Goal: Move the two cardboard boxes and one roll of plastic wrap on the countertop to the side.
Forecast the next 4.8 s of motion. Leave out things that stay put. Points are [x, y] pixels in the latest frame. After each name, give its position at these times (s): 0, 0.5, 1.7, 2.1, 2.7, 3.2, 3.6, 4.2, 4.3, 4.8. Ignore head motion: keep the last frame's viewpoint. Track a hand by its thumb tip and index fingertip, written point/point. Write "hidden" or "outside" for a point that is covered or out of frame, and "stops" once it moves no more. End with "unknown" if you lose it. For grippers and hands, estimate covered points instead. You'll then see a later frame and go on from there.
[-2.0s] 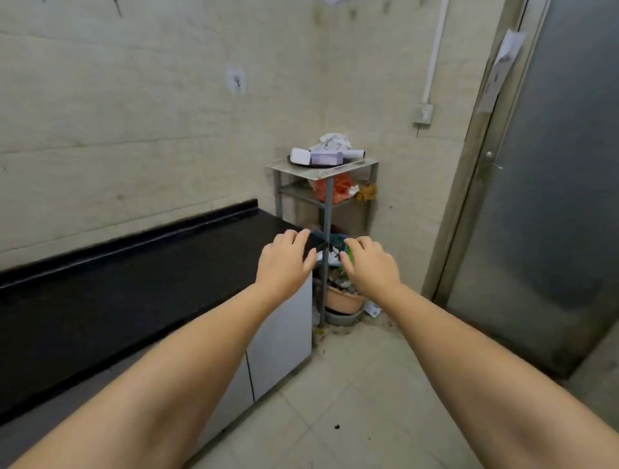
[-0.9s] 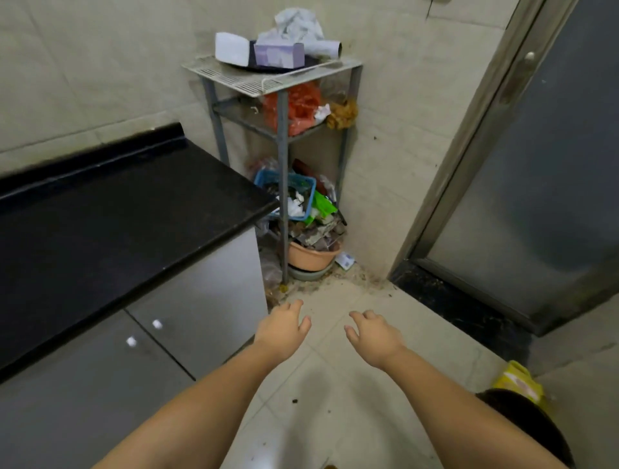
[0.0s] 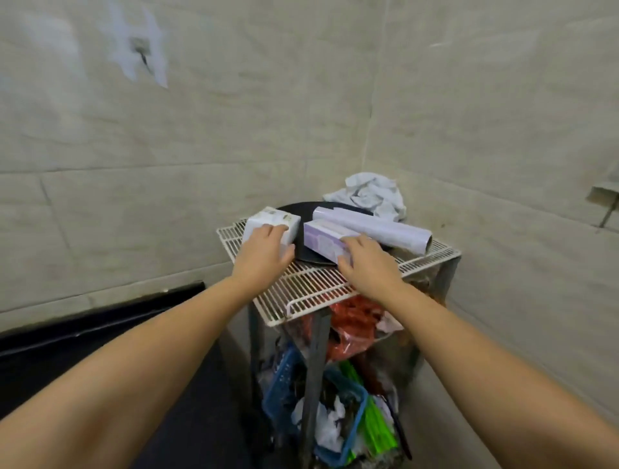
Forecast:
white box with green and orange print: [272, 228] [275, 228] outside stops
long purple and white cardboard box: [331, 241] [328, 238] [130, 427] [191, 398] [191, 398] [191, 398] [154, 417] [100, 428] [35, 461] hidden
thick white roll of plastic wrap: [372, 229] [372, 229] [372, 229] [372, 229] [370, 225] [319, 204] [191, 296] [175, 373] [143, 386] outside
printed plastic wrap packaging sleeve: [377, 226] [377, 226] [377, 226] [377, 226] [367, 226] [317, 206] [190, 298] [175, 374] [142, 387] outside
left hand: [292, 242]/[284, 225] [283, 238]/[259, 215] outside/[17, 466] [249, 261]/[251, 249] [338, 251]/[332, 249] [241, 269]/[238, 264] [152, 396]/[111, 412] [109, 417]/[58, 409] [42, 448]/outside unknown
right hand: [339, 253]/[343, 236] [326, 240]/[330, 225] [139, 413]/[143, 374] [276, 224]/[276, 207] [362, 235]/[367, 210] [289, 205]/[294, 205] [153, 299]/[166, 305] [146, 378]/[167, 366] [111, 395]/[132, 382] outside

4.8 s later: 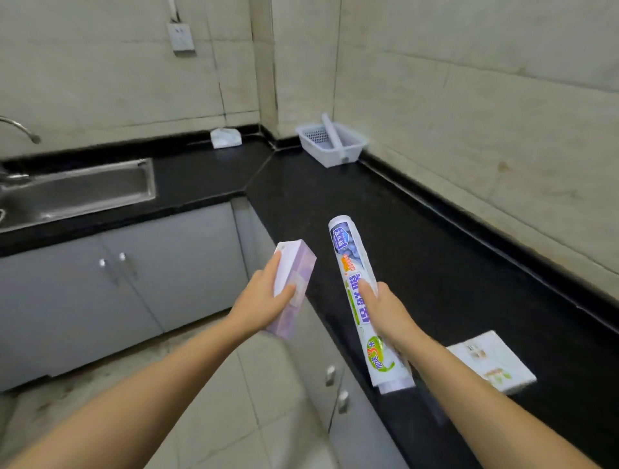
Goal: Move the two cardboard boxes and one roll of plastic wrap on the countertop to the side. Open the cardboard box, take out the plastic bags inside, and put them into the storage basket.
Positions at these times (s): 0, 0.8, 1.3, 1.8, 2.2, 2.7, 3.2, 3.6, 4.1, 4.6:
long purple and white cardboard box: [289, 287] [273, 183] [302, 172] [305, 166] [304, 133] [307, 122] [302, 121] [305, 117] [304, 120] [304, 123]
thick white roll of plastic wrap: [369, 304] [337, 223] [340, 224] [340, 229] [344, 239] stops
printed plastic wrap packaging sleeve: [368, 304] [339, 228] [342, 231] [341, 241] [346, 248] stops
left hand: [294, 279]/[280, 247] [278, 184]/[280, 167] [305, 180]/[316, 170] [311, 176]/[319, 168] [310, 151]/[325, 138] [313, 139]/[324, 126] [307, 137]/[319, 121] [312, 134]/[322, 118] [313, 134]/[320, 116] [310, 135]/[319, 123]
right hand: [360, 278]/[363, 294] [324, 192]/[332, 206] [327, 192]/[340, 199] [323, 188]/[346, 195] [322, 136]/[332, 139] [334, 136]/[332, 128] [331, 127]/[328, 129] [316, 131]/[317, 127] [320, 122]/[322, 124] [313, 127]/[323, 127]

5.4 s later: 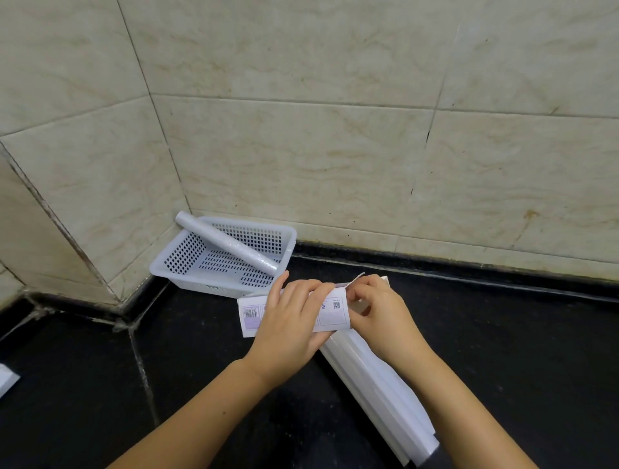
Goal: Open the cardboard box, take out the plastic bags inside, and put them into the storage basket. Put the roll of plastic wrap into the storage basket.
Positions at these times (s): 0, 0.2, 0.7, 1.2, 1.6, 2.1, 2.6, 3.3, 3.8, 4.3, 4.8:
long purple and white cardboard box: [295, 310] [295, 310] [294, 304] [266, 373] [255, 382] stops
thick white roll of plastic wrap: [379, 392] [379, 392] [379, 392] [379, 392] [379, 392] [379, 392] [376, 389] [372, 384] [378, 318] [230, 238] [218, 251]
printed plastic wrap packaging sleeve: [377, 394] [377, 394] [377, 394] [377, 394] [377, 394] [377, 394] [377, 394] [374, 393] [360, 414] [345, 359] [345, 359]
bundle of clear plastic bags with blue stripe: [345, 294] [345, 292] [345, 288] [345, 294] [301, 295] [241, 251] [208, 274] [216, 273] stops
left hand: [333, 322]/[330, 285] [333, 323]/[330, 284] [330, 316]/[319, 273] [300, 372]/[282, 327] [273, 282]/[264, 269] [201, 285]/[195, 265] [198, 316]/[196, 273] [325, 361]/[335, 348] [317, 387]/[327, 392] [221, 294]/[218, 281] [222, 288]/[218, 285]
right hand: [339, 304]/[341, 302] [338, 306]/[343, 311] [343, 291]/[348, 285] [376, 290]/[378, 289] [326, 299]/[333, 284] [239, 251]/[246, 243] [206, 281]/[221, 283] [342, 365]/[345, 337] [367, 319]/[372, 297] [234, 249]/[234, 221] [222, 259]/[221, 240]

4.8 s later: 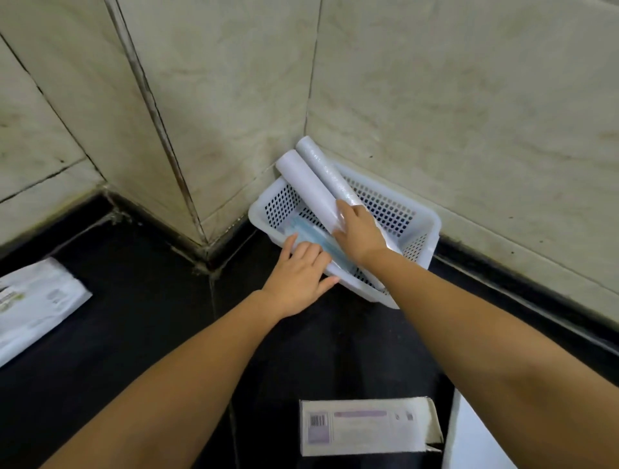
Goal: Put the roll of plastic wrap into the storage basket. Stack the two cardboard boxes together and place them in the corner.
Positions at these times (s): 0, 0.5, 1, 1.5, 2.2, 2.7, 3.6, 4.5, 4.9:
white box with green and orange print: hidden hidden outside outside outside [254, 407] [141, 381] [131, 367] [89, 266]
crumpled white soft pack with green print: [35, 306] [35, 306] [35, 306] [35, 306] [35, 306] [35, 306] [98, 343] [119, 322] [64, 233]
left hand: [335, 277]/[323, 262] [459, 314]/[449, 296] outside outside outside [139, 430]/[149, 396] [27, 391]/[19, 401] [56, 378]/[43, 346] [12, 272]/[10, 261]
right hand: [336, 229]/[339, 201] [549, 355]/[557, 326] outside outside outside [257, 429]/[277, 351] [161, 376]/[174, 317] [154, 343]/[163, 307] [100, 240]/[112, 225]

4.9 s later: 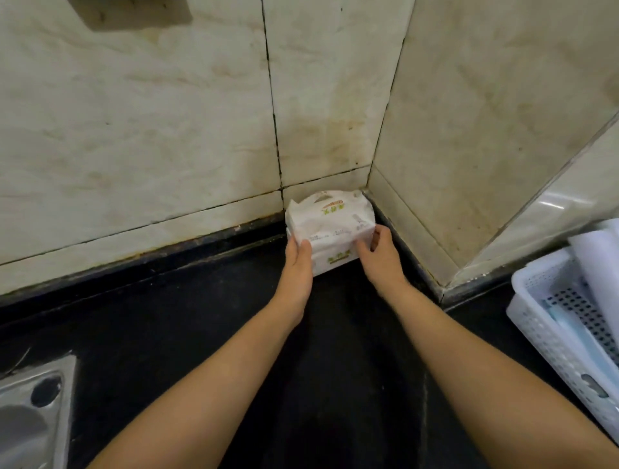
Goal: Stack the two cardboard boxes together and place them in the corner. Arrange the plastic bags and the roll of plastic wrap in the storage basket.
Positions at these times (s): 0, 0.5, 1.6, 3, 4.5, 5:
white box with green and orange print: [335, 253] [327, 243] stops
thick white roll of plastic wrap: [600, 271] [600, 271] [600, 271] [600, 271] outside outside
bundle of clear plastic bags with blue stripe: [583, 346] [583, 346] [584, 354] [616, 373] outside outside
left hand: [305, 239]/[298, 227] [316, 262]/[310, 246] [583, 307]/[598, 316] [569, 345]/[571, 342] [609, 321]/outside outside
right hand: [355, 237]/[363, 227] [383, 288]/[381, 263] [579, 369]/[585, 371] [594, 361]/[577, 355] outside outside

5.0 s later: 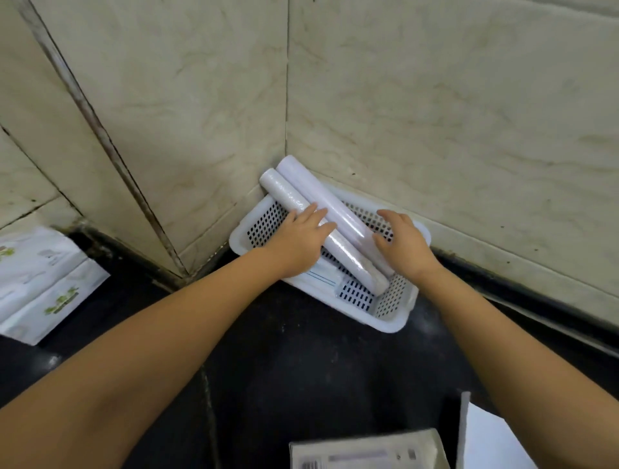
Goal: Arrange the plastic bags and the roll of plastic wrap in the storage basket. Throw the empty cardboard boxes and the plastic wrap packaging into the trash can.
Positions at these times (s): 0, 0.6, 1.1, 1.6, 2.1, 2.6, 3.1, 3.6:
long purple and white cardboard box: [368, 455] [370, 456] outside outside hidden hidden hidden hidden
thick white roll of plastic wrap: [338, 215] [360, 262] [360, 262] [360, 262] hidden hidden hidden hidden
printed plastic wrap packaging sleeve: [491, 440] outside outside outside hidden hidden hidden hidden
thin shiny roll of plastic wrap: [325, 231] [336, 269] [336, 269] [336, 269] hidden hidden hidden hidden
left hand: [314, 240]/[332, 218] outside/[385, 426] outside outside unknown
right hand: [373, 232]/[378, 208] outside/[532, 451] outside unknown

